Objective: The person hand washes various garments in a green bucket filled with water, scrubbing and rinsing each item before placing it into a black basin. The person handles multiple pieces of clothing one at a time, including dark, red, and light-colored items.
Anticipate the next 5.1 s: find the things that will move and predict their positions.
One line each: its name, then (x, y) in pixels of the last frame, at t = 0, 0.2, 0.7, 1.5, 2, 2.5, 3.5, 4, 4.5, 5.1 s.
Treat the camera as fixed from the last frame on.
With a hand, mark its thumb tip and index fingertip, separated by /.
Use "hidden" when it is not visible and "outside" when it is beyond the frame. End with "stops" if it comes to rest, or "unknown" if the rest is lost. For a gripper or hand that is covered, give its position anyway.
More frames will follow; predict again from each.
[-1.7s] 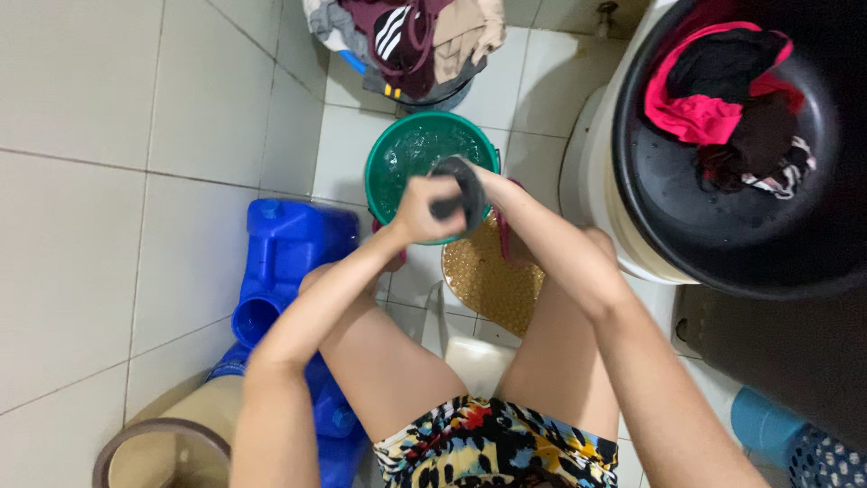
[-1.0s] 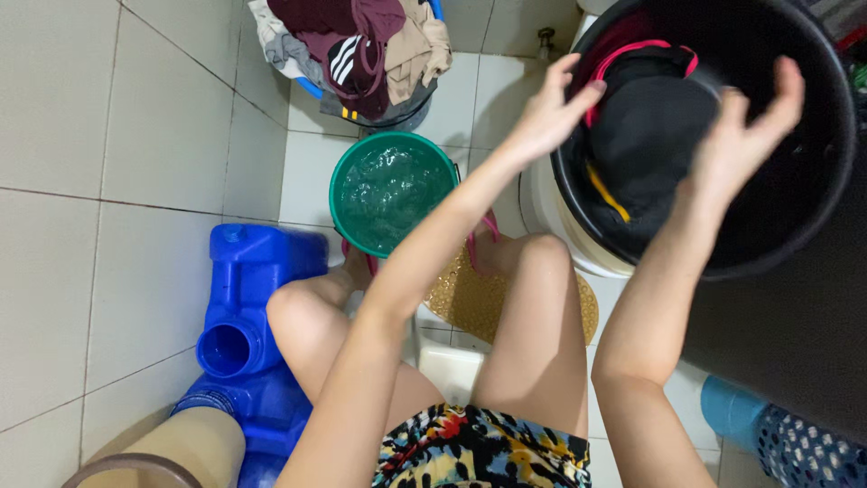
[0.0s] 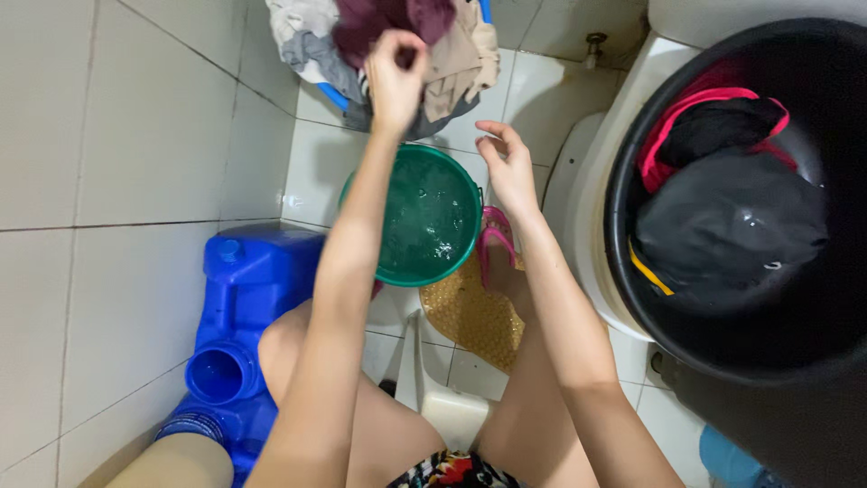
maroon garment: (393, 27) (426, 122) (389, 208) (406, 207) (408, 220) (395, 204) (415, 222) (429, 230) (414, 226) (419, 228)
left hand: (428, 53)/(424, 48) (422, 203)/(410, 190) (419, 233)/(392, 203) (443, 225)/(435, 225) (393, 206)/(375, 195) (401, 205)/(395, 206) (401, 240)/(407, 217) (466, 251)/(467, 241) (398, 228)/(392, 192) (466, 251)/(457, 257)
right hand: (478, 139)/(477, 121) (481, 122)/(458, 121) (417, 216)/(431, 204) (424, 196)/(408, 200) (439, 203)/(441, 206) (408, 212)/(409, 216) (432, 227)/(439, 218) (446, 199)/(425, 202) (444, 208)/(444, 213) (434, 226)/(426, 207)

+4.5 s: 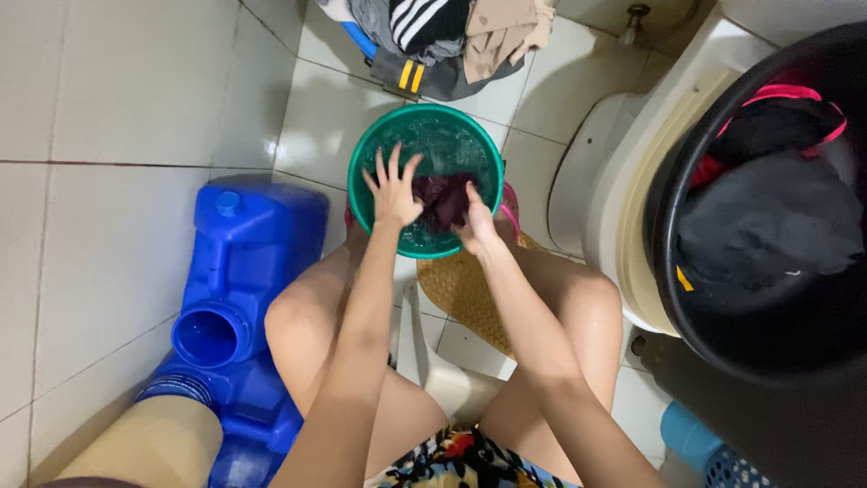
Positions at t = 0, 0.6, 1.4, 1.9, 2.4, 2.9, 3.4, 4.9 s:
maroon garment: (443, 199) (460, 206) (411, 195) (448, 198) (430, 212) (436, 203) (833, 199) (791, 215)
beige garment with white tag: (499, 37) (499, 37) (499, 37) (499, 37) (499, 37) (499, 37) (499, 37) (412, 144)
left hand: (418, 198)/(418, 158) (497, 233)/(486, 238) (421, 227)/(423, 196) (436, 203)/(434, 188) (411, 189)/(421, 193) (455, 189)/(459, 197) (477, 190)/(484, 165) (391, 218)/(366, 195)
right hand: (469, 182)/(465, 188) (457, 201)/(450, 179) (430, 203)/(438, 208) (481, 191)/(474, 192) (451, 213)/(449, 214) (422, 289)/(429, 278) outside (447, 181)/(436, 164)

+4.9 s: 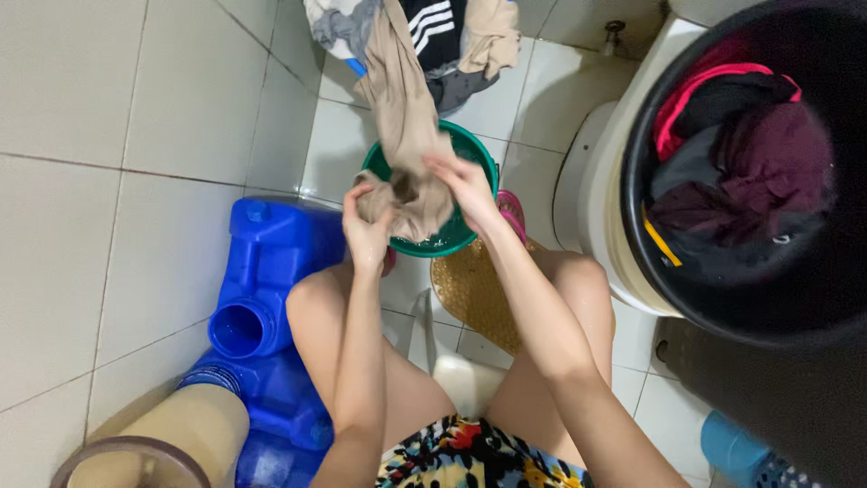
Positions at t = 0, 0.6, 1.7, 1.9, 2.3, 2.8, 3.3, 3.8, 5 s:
beige garment with white tag: (409, 149) (418, 183) (438, 182) (435, 198) (443, 196) (460, 189) (438, 195) (445, 196) (435, 198)
left hand: (392, 208)/(368, 188) (443, 213)/(415, 186) (448, 170)/(445, 180) (408, 179)/(387, 172) (438, 201)/(402, 187) (475, 196)/(475, 199) (401, 160)/(388, 149) (423, 197)/(408, 194) (422, 225)/(424, 228)
right hand: (437, 169)/(427, 157) (458, 204)/(452, 173) (452, 178)/(439, 178) (463, 185)/(467, 184) (450, 198)/(470, 191) (451, 161)/(439, 169) (459, 184)/(474, 179) (440, 203)/(450, 185) (453, 231)/(452, 220)

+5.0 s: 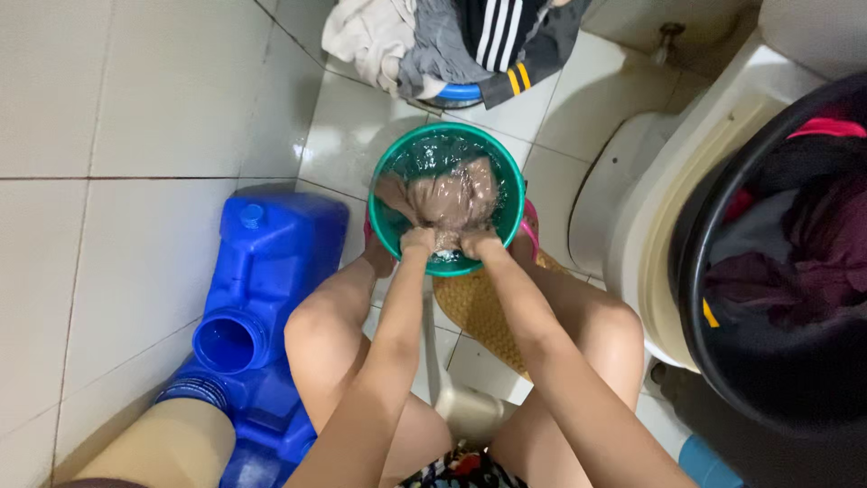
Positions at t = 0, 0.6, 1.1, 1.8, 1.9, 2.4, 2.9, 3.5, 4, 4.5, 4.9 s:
beige garment with white tag: (447, 201) (490, 212) (440, 176) (447, 219) (415, 215) (424, 215) (473, 217) (472, 233) (531, 196) (775, 238) (826, 249)
left hand: (432, 232)/(433, 234) (509, 295)/(504, 216) (443, 228)/(448, 201) (446, 272)/(448, 262) (389, 262)/(392, 242) (411, 189)/(439, 191) (437, 225)/(453, 213) (511, 311)/(489, 309) (523, 219)/(524, 192) (714, 230)/(716, 175) (467, 138)/(470, 75)
right hand: (465, 242)/(464, 228) (526, 236)/(514, 225) (499, 219)/(495, 201) (460, 219)/(455, 197) (462, 215)/(465, 191) (438, 301)/(430, 259) (535, 212)/(500, 184) (455, 204)/(454, 211) (590, 189)/(575, 186) outside (593, 178)/(619, 142)

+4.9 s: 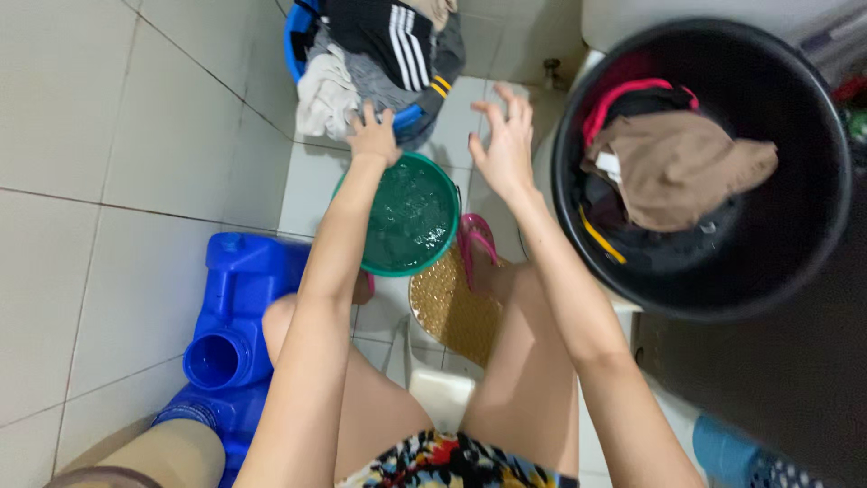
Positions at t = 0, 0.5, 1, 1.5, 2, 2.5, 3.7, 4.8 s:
black garment with white stripes: (386, 41) (386, 41) (394, 47) (392, 213) (392, 201) (401, 217) (418, 209) (395, 192)
left hand: (402, 152)/(393, 106) (406, 64)/(428, 20) (406, 131)/(405, 88) (378, 203)/(372, 203) (413, 231)/(379, 217) (420, 219)/(411, 228) (423, 248)/(420, 228) (412, 212)/(409, 211)
right hand: (475, 138)/(479, 106) (451, 138)/(449, 117) (467, 101)/(454, 95) (435, 202)/(428, 186) (403, 222)/(424, 216) (435, 215)/(426, 208) (432, 240)/(433, 221) (400, 216)/(403, 205)

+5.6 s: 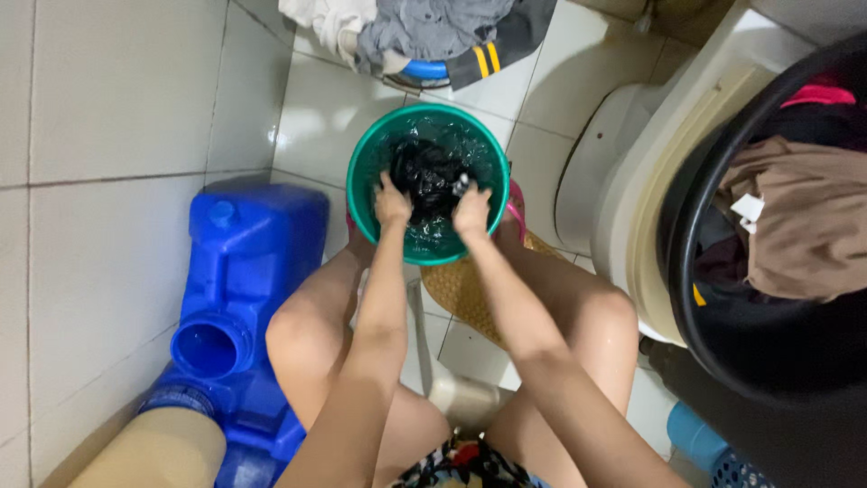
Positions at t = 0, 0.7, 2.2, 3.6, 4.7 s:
black garment with white stripes: (431, 179) (451, 212) (449, 223) (471, 247) (864, 256)
left hand: (409, 193)/(381, 167) (347, 218)/(365, 195) (367, 235)/(370, 213) (506, 292)/(499, 277) (471, 127)/(455, 90)
right hand: (461, 202)/(472, 178) (557, 181)/(548, 173) (472, 209)/(477, 190) (453, 191)/(445, 197) (703, 230)/(741, 207)

